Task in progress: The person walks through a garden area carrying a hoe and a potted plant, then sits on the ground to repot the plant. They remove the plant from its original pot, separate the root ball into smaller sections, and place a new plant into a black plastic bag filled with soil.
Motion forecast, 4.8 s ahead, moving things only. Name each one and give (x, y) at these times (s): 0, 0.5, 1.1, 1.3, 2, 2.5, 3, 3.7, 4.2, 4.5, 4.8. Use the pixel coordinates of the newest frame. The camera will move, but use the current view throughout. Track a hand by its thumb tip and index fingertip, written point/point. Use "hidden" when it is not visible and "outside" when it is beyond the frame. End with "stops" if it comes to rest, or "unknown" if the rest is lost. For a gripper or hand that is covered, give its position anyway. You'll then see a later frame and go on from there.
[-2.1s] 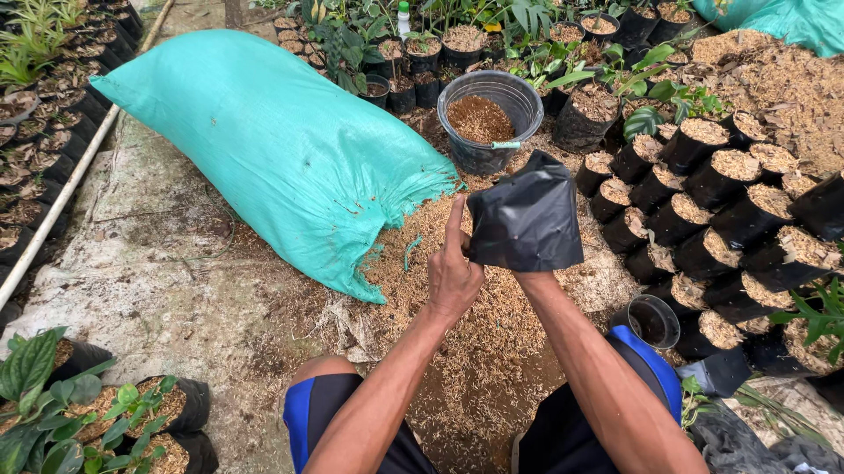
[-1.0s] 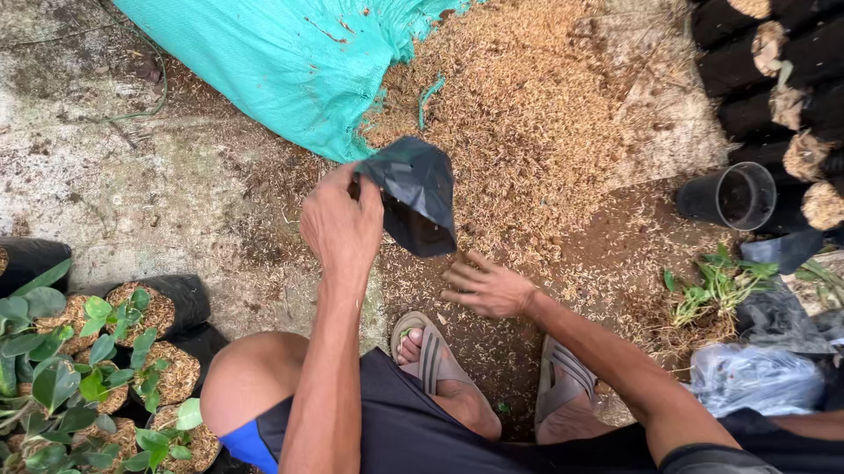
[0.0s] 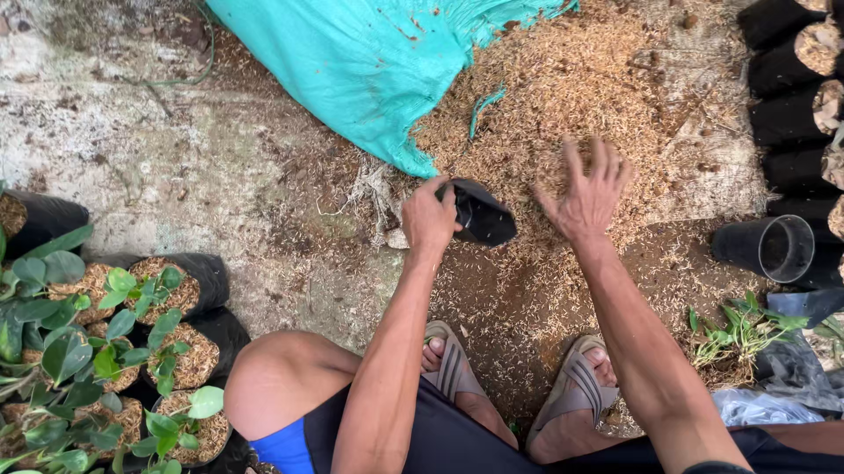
black plastic planting bag: (480, 213) (473, 212) (475, 210) (458, 205) (464, 205) (466, 206) (465, 204) (465, 208) (466, 194) stops
left hand: (451, 188)/(446, 178) (446, 203)/(425, 171) (453, 206)/(438, 170) (442, 205)/(427, 167) (443, 193)/(436, 177) (438, 203)/(418, 178) (442, 205)/(421, 183) (440, 191)/(440, 182) (441, 189)/(441, 185) (447, 193)/(441, 180) (442, 204)/(425, 178)
right hand: (527, 190)/(560, 145) (567, 167)/(575, 162) (472, 216)/(475, 204) (465, 208)/(466, 182) (469, 202)/(466, 186) (505, 201)/(521, 154) (546, 155)/(564, 142) (448, 175)/(453, 183) (458, 199)/(454, 193) (462, 204)/(469, 181) (495, 191)/(510, 170)

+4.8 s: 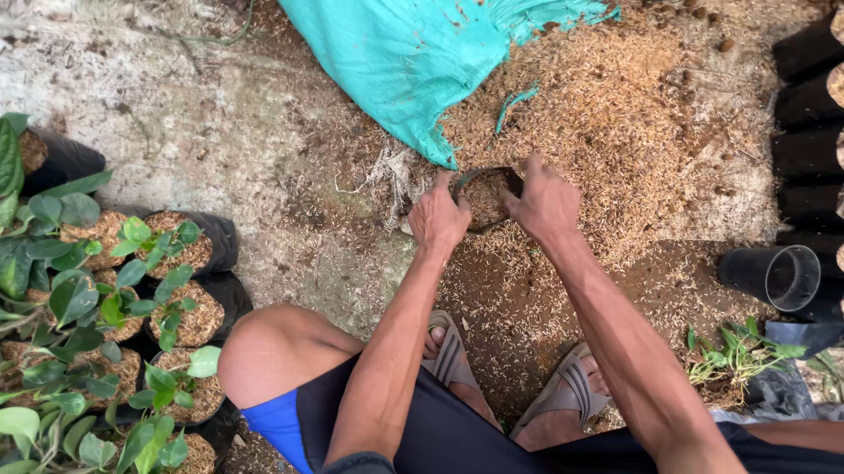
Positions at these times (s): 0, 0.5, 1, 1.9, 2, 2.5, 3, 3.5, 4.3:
black plastic planting bag: (485, 199) (486, 202) (485, 201) (480, 197) (479, 197) (484, 199) (474, 201) (507, 224) (507, 224)
left hand: (458, 200)/(444, 172) (454, 201)/(441, 170) (454, 197)/(437, 178) (459, 184)/(456, 180) (461, 185)/(459, 181) (460, 196)/(447, 169) (457, 199)/(444, 167) (492, 150)/(475, 114) (689, 201)/(693, 162)
right hand: (512, 193)/(530, 175) (532, 170)/(537, 172) (555, 219)/(546, 190) (481, 219)/(477, 203) (495, 210)/(494, 194) (517, 193)/(530, 173) (484, 202)/(479, 194) (574, 189)/(583, 190) (728, 379)/(727, 371)

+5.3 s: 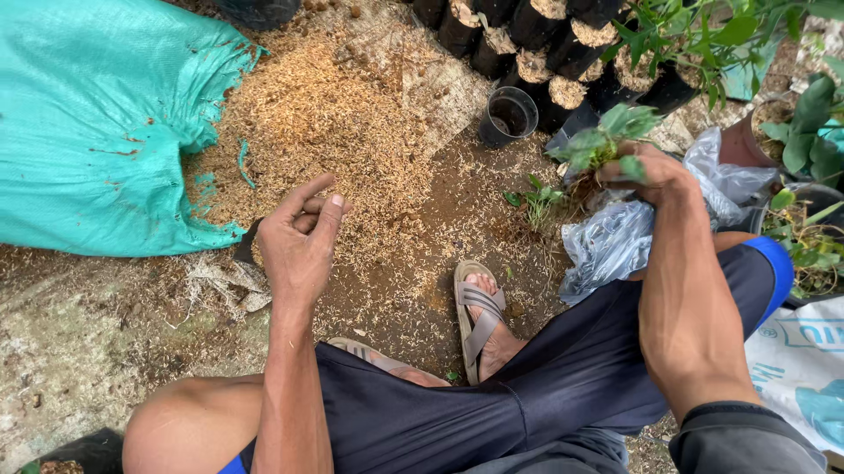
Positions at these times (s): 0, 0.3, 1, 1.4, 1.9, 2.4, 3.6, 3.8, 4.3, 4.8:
leafy seedling clump with roots: (601, 155) (626, 93) (278, 74) (265, 146) (251, 145) (239, 151) (224, 143) (209, 134) (252, 131) (253, 144)
left hand: (338, 200)/(329, 178) (325, 207)/(312, 183) (231, 141)/(223, 108) (264, 179)/(254, 165) (249, 175)/(240, 165) (249, 174)/(250, 164) (244, 155)/(220, 152) (228, 148)/(221, 141) (271, 161)/(249, 147) (268, 171)/(258, 150)
right hand: (601, 172)/(600, 162) (637, 117)/(625, 97) (281, 115)/(278, 91) (275, 175)/(268, 160) (257, 184)/(251, 165) (261, 164)/(246, 129) (369, 193)/(363, 200) (346, 216)/(336, 202) (271, 155)/(275, 154) (263, 166)/(276, 167)

